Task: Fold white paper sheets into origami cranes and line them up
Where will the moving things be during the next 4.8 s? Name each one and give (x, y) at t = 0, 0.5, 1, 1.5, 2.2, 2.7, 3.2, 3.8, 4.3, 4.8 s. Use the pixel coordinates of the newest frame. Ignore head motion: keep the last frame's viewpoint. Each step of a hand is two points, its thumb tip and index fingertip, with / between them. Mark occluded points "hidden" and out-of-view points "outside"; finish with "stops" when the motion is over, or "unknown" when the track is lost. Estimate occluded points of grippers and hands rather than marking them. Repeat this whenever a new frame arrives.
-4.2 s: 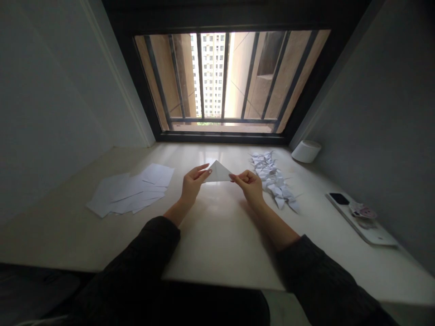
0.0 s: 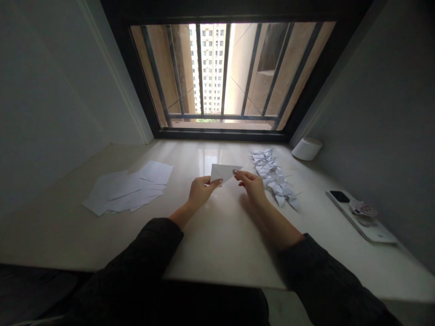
left hand: (222, 180)/(222, 183) (220, 180)/(218, 182) (212, 177)/(208, 180) (210, 176)/(207, 177) (212, 178)/(207, 180) (219, 178)/(216, 173) (219, 178)/(219, 180) (208, 168)/(207, 171) (211, 171)/(209, 177) (198, 164)/(200, 168)
right hand: (235, 172)/(234, 175) (234, 173)/(235, 177) (229, 179)/(231, 181) (230, 179)/(229, 179) (227, 181)/(230, 171) (227, 179)/(227, 184) (224, 182)/(223, 186) (227, 178)/(227, 184) (233, 174)/(232, 177) (231, 175)/(230, 180)

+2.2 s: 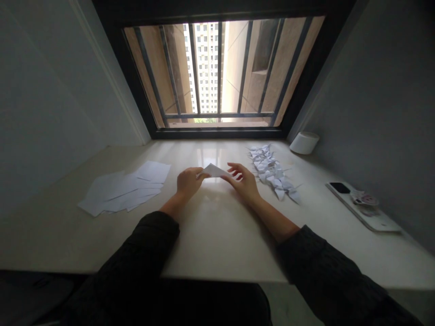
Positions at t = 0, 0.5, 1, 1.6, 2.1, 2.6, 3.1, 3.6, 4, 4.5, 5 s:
small white paper sheet: (215, 171) (222, 164) (218, 166) (221, 164) (222, 162) (221, 162) (219, 164) (216, 167) (218, 171) (214, 166) (220, 161)
left hand: (209, 174)/(205, 177) (215, 173)/(213, 169) (216, 173)/(216, 176) (204, 164)/(204, 167) (207, 166)/(205, 173) (194, 160)/(196, 165) (210, 170)/(207, 160) (208, 168)/(205, 170) (208, 168)/(205, 170) (201, 162)/(200, 167) (208, 166)/(206, 169)
right hand: (224, 176)/(226, 166) (224, 174)/(224, 180) (220, 176)/(220, 181) (223, 173)/(224, 179) (229, 168)/(229, 172) (228, 169)/(227, 175) (225, 172)/(224, 176) (222, 175)/(224, 164) (221, 182)/(219, 169) (226, 173)/(226, 172) (232, 167)/(231, 168)

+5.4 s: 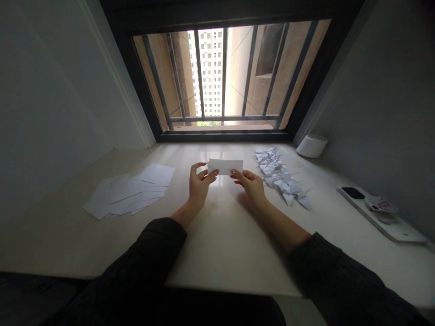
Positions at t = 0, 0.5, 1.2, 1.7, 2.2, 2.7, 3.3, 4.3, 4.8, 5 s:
left hand: (217, 171)/(206, 166) (218, 172)/(212, 166) (218, 172)/(215, 170) (218, 172)/(215, 170) (220, 173)/(217, 175) (219, 174)/(219, 176) (223, 178)/(221, 177) (221, 177)/(219, 176) (212, 170)/(211, 175) (209, 167)/(210, 170)
right hand: (234, 171)/(235, 173) (235, 173)/(243, 172) (235, 172)/(239, 168) (236, 171)/(239, 168) (237, 170)/(241, 167) (238, 170)/(241, 168) (238, 169)/(241, 166) (234, 174)/(236, 180) (231, 180)/(229, 185) (230, 178)/(227, 183)

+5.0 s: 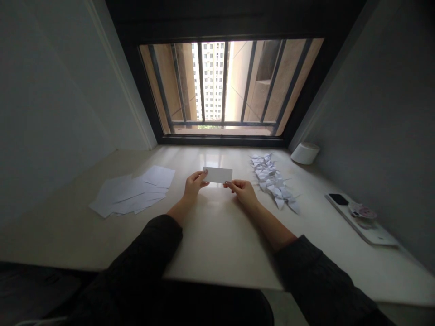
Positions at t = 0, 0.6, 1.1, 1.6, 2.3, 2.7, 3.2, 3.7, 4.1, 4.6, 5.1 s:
small white paper sheet: (217, 175) (218, 171) (220, 172) (220, 175) (223, 177) (224, 177) (223, 183) (222, 177) (222, 178) (222, 174) (220, 167)
left hand: (208, 172)/(209, 174) (211, 174)/(211, 179) (208, 172)/(212, 177) (209, 174)/(212, 179) (215, 178)/(216, 182) (209, 174)/(211, 171) (221, 187)/(223, 174) (210, 175)/(210, 177) (211, 174)/(211, 178) (211, 172)/(212, 176) (209, 167)/(209, 170)
right hand: (226, 183)/(224, 187) (225, 180)/(223, 185) (229, 180)/(226, 184) (228, 180)/(233, 167) (225, 183)/(228, 181) (228, 181)/(226, 180) (225, 184)/(223, 181) (232, 177)/(233, 180) (234, 175)/(232, 181) (234, 174)/(232, 177) (230, 169)/(229, 170)

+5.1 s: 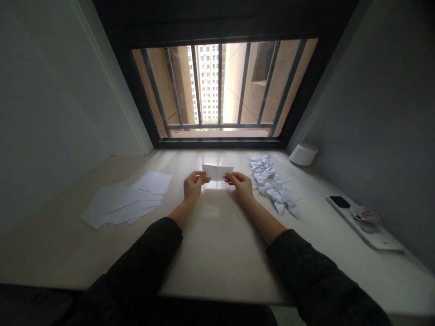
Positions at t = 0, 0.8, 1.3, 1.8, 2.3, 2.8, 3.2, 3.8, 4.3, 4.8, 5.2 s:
left hand: (206, 172)/(206, 175) (210, 176)/(205, 171) (207, 175)/(207, 175) (207, 175)/(206, 175) (208, 175)/(207, 176) (216, 181)/(215, 182) (214, 179)/(213, 179) (216, 180)/(217, 180) (212, 177)/(212, 180) (204, 174)/(206, 179) (212, 178)/(214, 183)
right hand: (228, 173)/(227, 174) (227, 176)/(232, 172) (228, 174)/(228, 175) (228, 174)/(228, 175) (229, 174)/(228, 175) (232, 173)/(232, 174) (221, 177)/(221, 180) (220, 181)/(221, 184) (227, 177)/(226, 181) (223, 181)/(221, 186) (221, 182)/(220, 188)

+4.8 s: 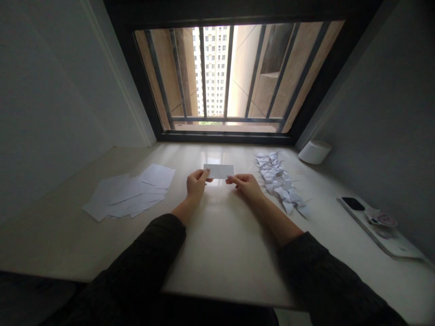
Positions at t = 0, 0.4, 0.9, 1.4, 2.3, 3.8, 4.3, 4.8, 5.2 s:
left hand: (210, 169)/(211, 174) (218, 174)/(219, 178) (214, 172)/(216, 179) (207, 170)/(218, 177) (217, 172)/(216, 167) (211, 167)/(211, 170) (211, 169)/(208, 172) (216, 171)/(214, 165) (221, 177)/(216, 163)
right hand: (230, 177)/(227, 182) (227, 177)/(226, 184) (226, 179)/(224, 183) (230, 179)/(229, 182) (235, 176)/(232, 182) (233, 174)/(236, 177) (237, 171)/(242, 174) (237, 172)/(240, 164) (236, 172)/(234, 168)

